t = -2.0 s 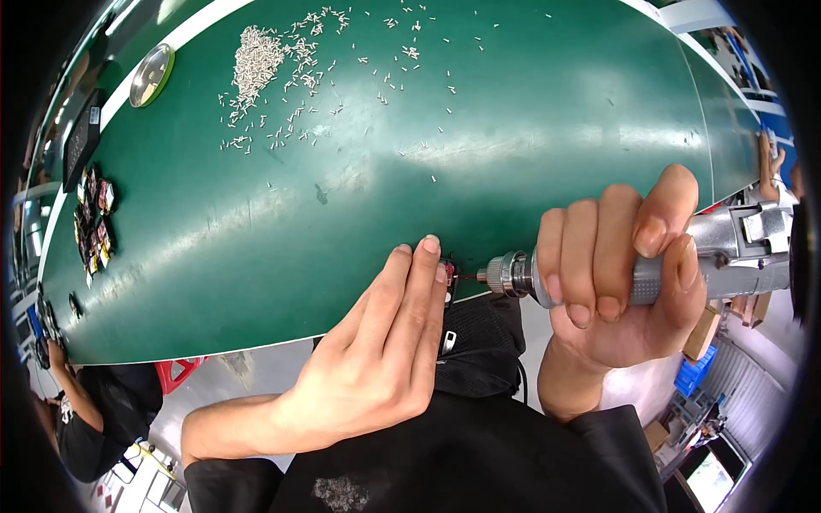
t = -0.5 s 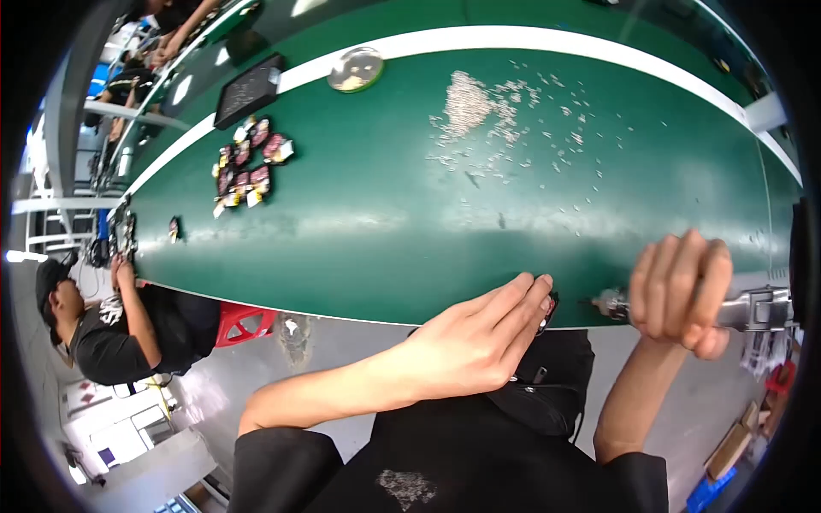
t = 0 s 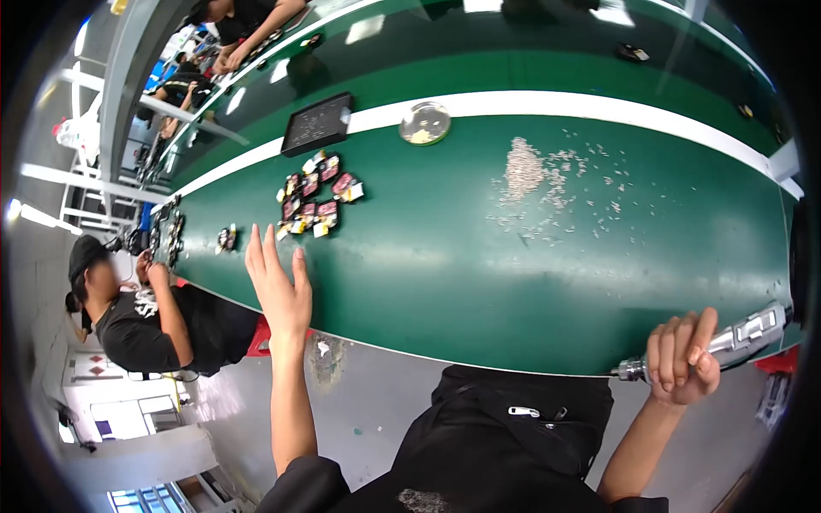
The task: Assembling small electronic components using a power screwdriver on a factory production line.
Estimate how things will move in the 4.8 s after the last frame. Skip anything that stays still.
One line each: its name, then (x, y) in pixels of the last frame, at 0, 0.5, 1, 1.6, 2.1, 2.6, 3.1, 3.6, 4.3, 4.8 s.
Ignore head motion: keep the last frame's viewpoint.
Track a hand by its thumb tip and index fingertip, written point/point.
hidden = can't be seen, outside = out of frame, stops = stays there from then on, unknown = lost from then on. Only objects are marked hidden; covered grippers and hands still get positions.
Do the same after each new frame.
silver power screwdriver: (706, 351) (693, 340) (692, 344) (702, 381) (700, 378) (699, 370) (712, 354) (712, 338) (705, 343) (699, 345)
small black electronic module: (631, 53) (631, 53) (631, 53) (631, 53) (631, 53) (631, 53) (631, 53) (631, 53) (575, 24) (604, 304)
tiny silver screw: hidden hidden hidden (581, 375) (585, 375) (605, 369) (626, 355) (637, 344) (623, 355) (609, 362)
left hand: (295, 255)/(268, 229) (487, 265)/(497, 246) (486, 266)/(496, 259) (580, 363)/(581, 369) (585, 367)/(587, 380) (581, 368)/(581, 368) (576, 269)/(562, 267) (553, 53)/(525, 27) (522, 59)/(518, 36) (561, 323)/(600, 283)
right hand: (701, 354)/(695, 352) (703, 331)/(694, 336) (703, 333)/(694, 338) (746, 377)/(734, 373) (743, 380)/(737, 371) (732, 366)/(722, 364) (726, 341)/(718, 342) (719, 330)/(712, 331) (715, 334)/(708, 334) (722, 333)/(715, 334)

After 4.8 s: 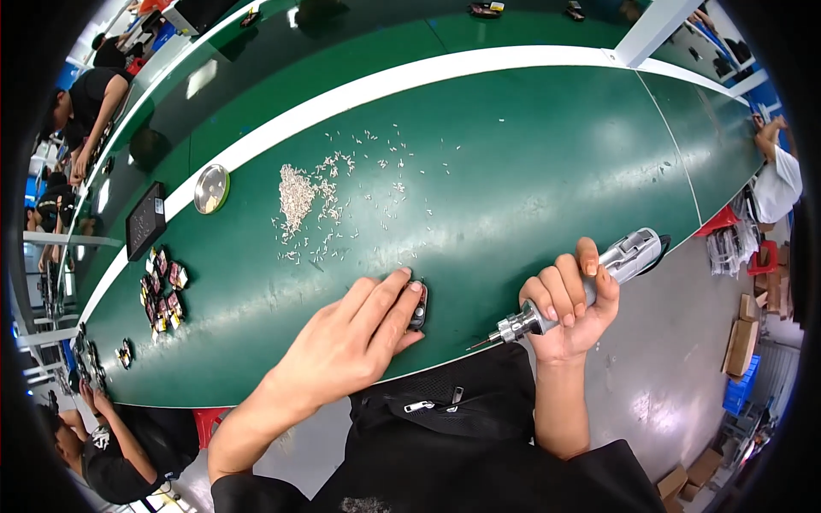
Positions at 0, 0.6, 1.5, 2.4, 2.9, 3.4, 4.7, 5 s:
silver power screwdriver: (577, 292) (519, 356) (567, 340) (515, 314) (538, 359) (573, 305) (552, 303) (554, 310)
small black electronic module: (417, 305) (415, 325) (447, 346) (443, 338) (410, 363) (119, 337) stops
tiny silver screw: (468, 349) (409, 422) (450, 364) hidden hidden hidden hidden hidden
left hand: (403, 328)/(416, 280) (397, 338)/(409, 304) (416, 369)/(429, 336) (421, 368)/(434, 340) (418, 381)/(429, 349) (170, 353)/(139, 350) (293, 308)/(286, 314) (372, 332)/(376, 328)
right hand: (605, 268)/(595, 274) (525, 348)/(513, 355) (593, 328)/(576, 323) (508, 321)/(509, 314) (532, 435)/(533, 401) (588, 314)/(585, 307) (561, 289)/(549, 295) (575, 283)/(561, 290)

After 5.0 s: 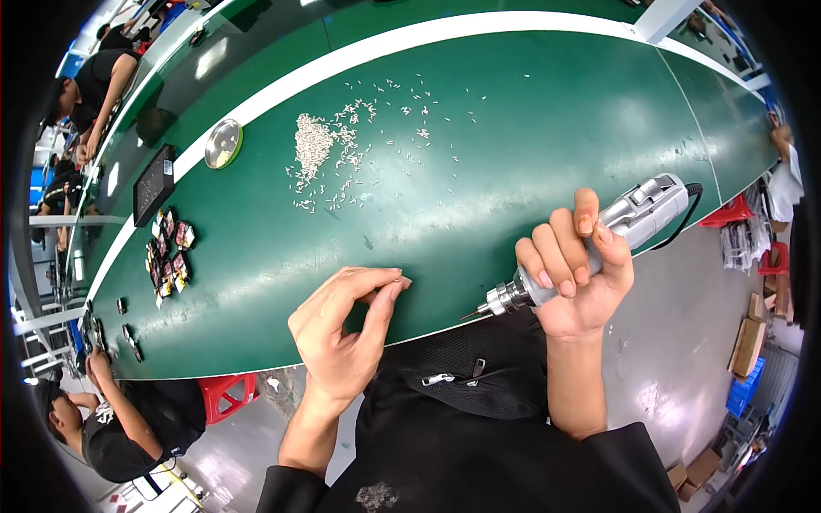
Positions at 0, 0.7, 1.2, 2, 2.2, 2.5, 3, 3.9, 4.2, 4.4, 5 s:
silver power screwdriver: (584, 254) (599, 285) (599, 272) (581, 232) (582, 226) (579, 236) (582, 248) (497, 331) (504, 325) (554, 319) (531, 267)
small black electronic module: outside outside outside outside outside (325, 8) (405, 219) (439, 295) (441, 299) (444, 307) (446, 311)
tiny silver screw: (403, 282) (446, 326) (465, 313) (451, 298) (456, 293) (457, 307) (463, 325) hidden hidden hidden hidden
left hand: (385, 280)/(389, 275) (432, 317)/(447, 328) (455, 312)/(450, 321) (314, 45)/(317, 9) (342, 25)/(313, 7) (318, 30)/(313, 9) (371, 256)/(411, 212) (418, 317)/(430, 291) (421, 330)/(430, 297) (424, 335)/(427, 303) (421, 338)/(427, 308)
right hand: (605, 225)/(591, 231) (671, 255)/(652, 251) (658, 246)/(640, 243) (582, 222)/(572, 225) (572, 223)/(566, 224) (570, 232)/(563, 230) (586, 241)/(574, 247) (466, 336)/(459, 336) (476, 339)/(469, 337) (530, 332)/(527, 322) (559, 253)/(541, 255)

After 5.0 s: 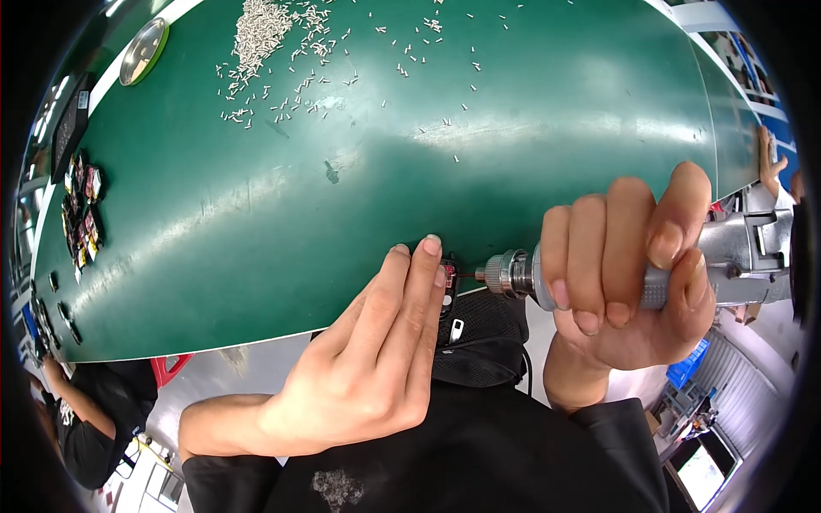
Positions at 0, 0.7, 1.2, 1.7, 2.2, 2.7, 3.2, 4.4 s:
silver power screwdriver: (648, 267) (647, 288) (693, 325) (647, 217) (637, 213) (637, 218) (679, 287) (617, 234)
small black electronic module: (448, 282) (443, 278) (345, 302) (89, 233) (89, 187) stops
tiny silver screw: hidden hidden hidden hidden hidden hidden (411, 306) (445, 293)
left hand: (404, 311)/(416, 273) (400, 322)/(416, 273) (317, 329)/(319, 301) (98, 245)/(67, 223) (217, 109)/(215, 93) (195, 161)/(189, 158) (407, 305)/(410, 308) outside
right hand: (701, 265)/(663, 253) (598, 366)/(613, 316) (685, 420)/(674, 396) (661, 236)/(646, 234) (643, 207)/(630, 212) (645, 207)/(628, 212) (726, 252)/(714, 254) (631, 207)/(620, 211)

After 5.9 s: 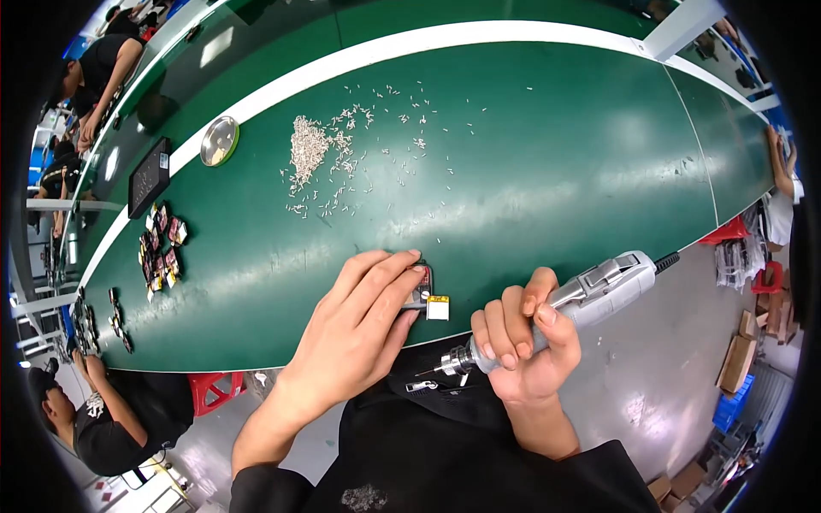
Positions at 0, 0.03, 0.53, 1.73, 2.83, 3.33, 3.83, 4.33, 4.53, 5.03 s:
silver power screwdriver: (545, 321) (543, 323) (497, 355) (565, 275) (561, 339) (611, 288) (583, 266) (582, 266) (586, 268) (598, 308)
small black electronic module: (421, 287) (421, 287) (432, 284) (441, 303) (419, 345) (121, 318) stops
tiny silver screw: (418, 374) (416, 377) (392, 409) (446, 295) hidden hidden hidden hidden hidden hidden
left hand: (398, 318)/(422, 275) (400, 317)/(423, 275) (407, 290)/(421, 271) (424, 339)/(439, 301) (424, 354)/(436, 323) (168, 318)/(133, 311) (280, 243)/(270, 221) (278, 222)/(282, 204) (283, 219)/(282, 213) (421, 330)/(421, 321)
right hand: (545, 304)/(534, 311) (543, 306)/(532, 315) (466, 362)/(462, 361) (612, 246)/(576, 253) (544, 430)/(535, 403) (617, 321)/(613, 306) (597, 252)/(586, 256) (595, 254)/(584, 260) (597, 261)/(586, 263) (661, 283)/(649, 287)

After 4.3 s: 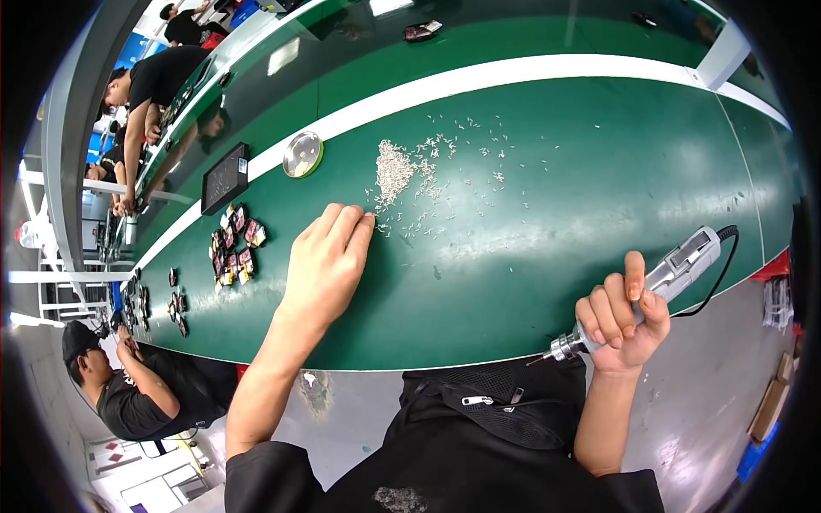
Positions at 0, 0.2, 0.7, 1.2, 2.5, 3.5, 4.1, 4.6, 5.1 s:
silver power screwdriver: (635, 300) (639, 303) (644, 340) (632, 344) (644, 311) (612, 299) (588, 341) (563, 363) (571, 362)
small black electronic module: (422, 31) (422, 31) (422, 31) (422, 31) (422, 31) (367, 72) (494, 313) (508, 314) (520, 327)
tiny silver screw: hidden hidden (496, 348) (496, 361) (519, 336) (491, 353) (474, 402) (456, 417) hidden
left hand: (361, 235)/(366, 219) (366, 233)/(366, 227) (487, 347)/(489, 339) (489, 357)/(501, 364) (420, 265)/(436, 236) (366, 84)/(366, 59) (468, 340)/(497, 299) (484, 322)/(499, 303) (491, 347)/(502, 323)
right hand: (647, 290)/(637, 295) (648, 296)/(639, 298) (699, 321)/(688, 323) (694, 331)/(683, 322) (690, 282)/(679, 279) (607, 292)/(595, 295) (593, 335)/(583, 340) (545, 366)/(537, 370) (541, 368)/(537, 364)

